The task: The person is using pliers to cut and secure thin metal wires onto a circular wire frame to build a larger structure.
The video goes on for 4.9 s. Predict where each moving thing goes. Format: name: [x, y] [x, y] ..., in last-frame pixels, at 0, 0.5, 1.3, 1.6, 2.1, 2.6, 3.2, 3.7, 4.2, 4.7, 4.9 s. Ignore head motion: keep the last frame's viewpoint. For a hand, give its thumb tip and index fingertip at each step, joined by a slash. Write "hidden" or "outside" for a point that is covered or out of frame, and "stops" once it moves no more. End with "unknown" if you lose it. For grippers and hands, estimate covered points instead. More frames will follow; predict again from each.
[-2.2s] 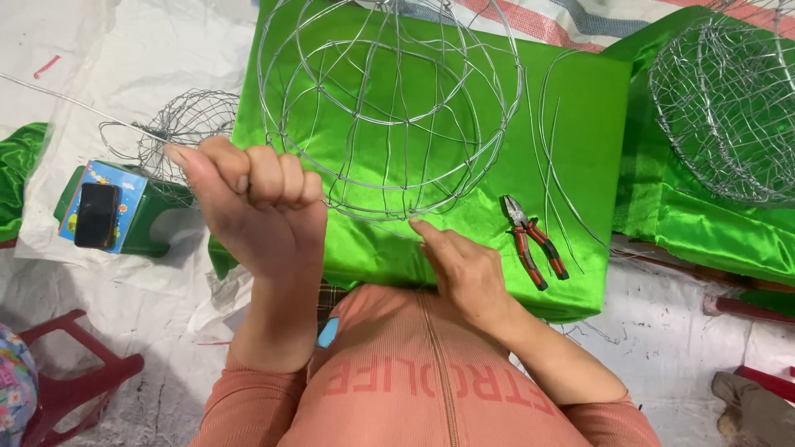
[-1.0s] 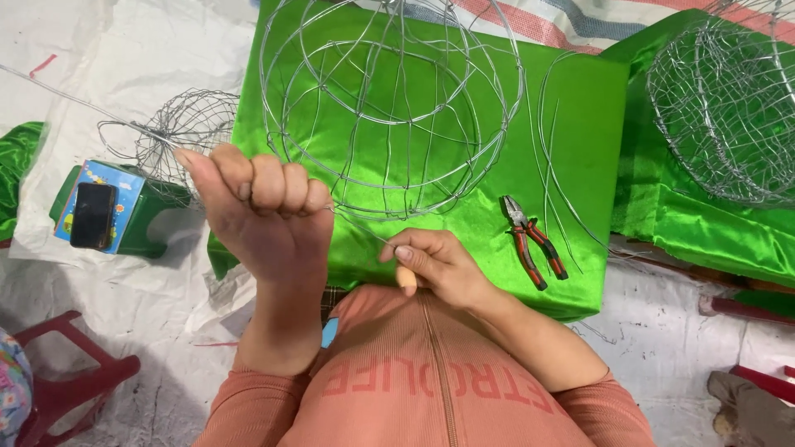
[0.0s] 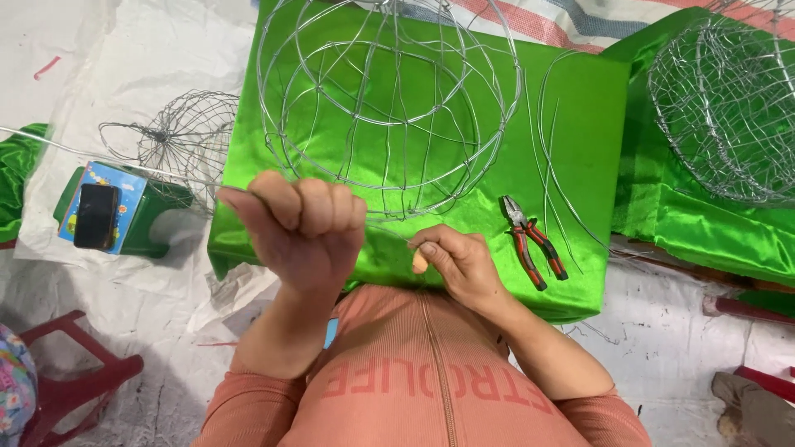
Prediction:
long thin metal wire: [214, 187] [206, 163] [215, 185] [212, 200] [207, 183] [223, 179] [224, 169] [218, 181] [220, 176] [234, 183] [231, 183]
left hand: [224, 198]/[288, 223] [200, 175]/[262, 209] [229, 199]/[280, 242] [175, 190]/[241, 229] [114, 171]/[193, 215] [4, 143]/[74, 145] [20, 106]/[94, 152] outside/[10, 163] outside/[18, 129] outside outside
right hand: [420, 246]/[411, 245] [413, 264]/[404, 260] [404, 262]/[398, 264] [421, 255]/[414, 254] [421, 280]/[417, 277] [462, 254]/[453, 250] [477, 283]/[469, 289] [475, 254]/[470, 245] [475, 278]/[472, 275] [475, 283]/[479, 286] [485, 284]/[482, 281]

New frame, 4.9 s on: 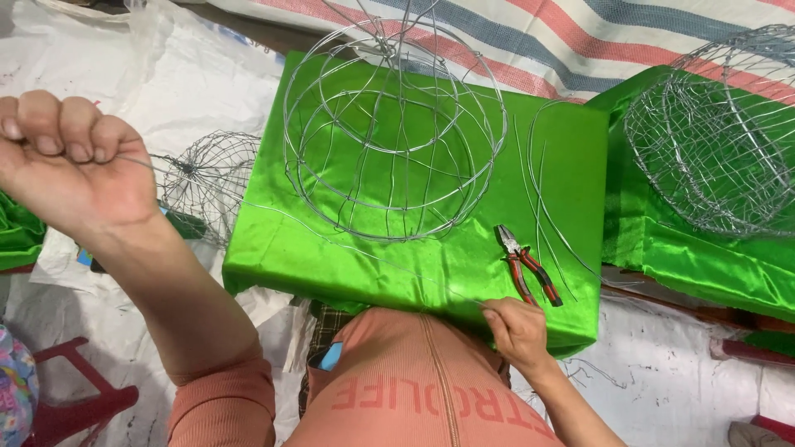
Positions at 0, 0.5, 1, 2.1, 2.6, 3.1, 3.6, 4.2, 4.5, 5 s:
long thin metal wire: [255, 206] [257, 229] [257, 235] [257, 223] [294, 190] [580, 193] [632, 185] [627, 186] [550, 179] [438, 133]
round open wire frame: [395, 120] [395, 120] [395, 120] [395, 120] [395, 120] [395, 120] [395, 120] [411, 115] [414, 115] [410, 109]
left hand: outside/[18, 141] [9, 158]/[19, 197] [29, 189]/[1, 212] unknown
right hand: [485, 310]/[482, 307] [499, 299]/[494, 292] [497, 296]/[492, 286] [494, 298]/[486, 289] [460, 291]/[453, 280] [503, 281]/[499, 273] [525, 276]/[511, 269] [520, 278]/[517, 268] [471, 253]/[465, 245] [424, 241]/[415, 234]

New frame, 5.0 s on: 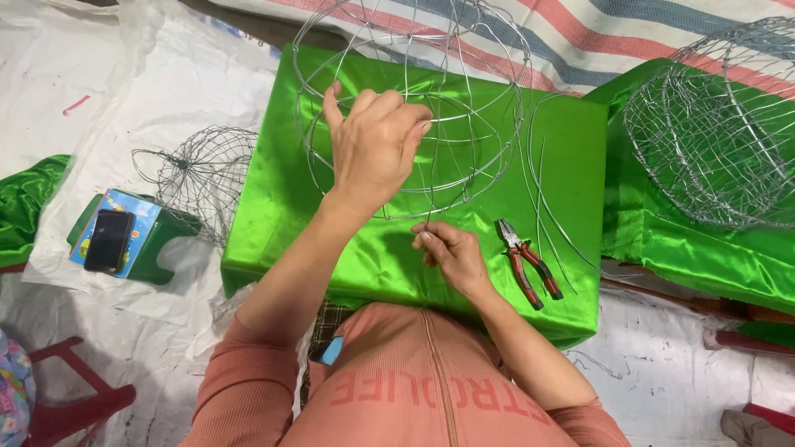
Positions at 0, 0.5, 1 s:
long thin metal wire: [437, 130] [426, 129] [428, 116]
left hand: [426, 120]/[425, 118] [437, 126]/[421, 139] [439, 83]/[418, 103]
right hand: [423, 238]/[414, 231] [416, 248]/[408, 247] [420, 229]/[412, 226]

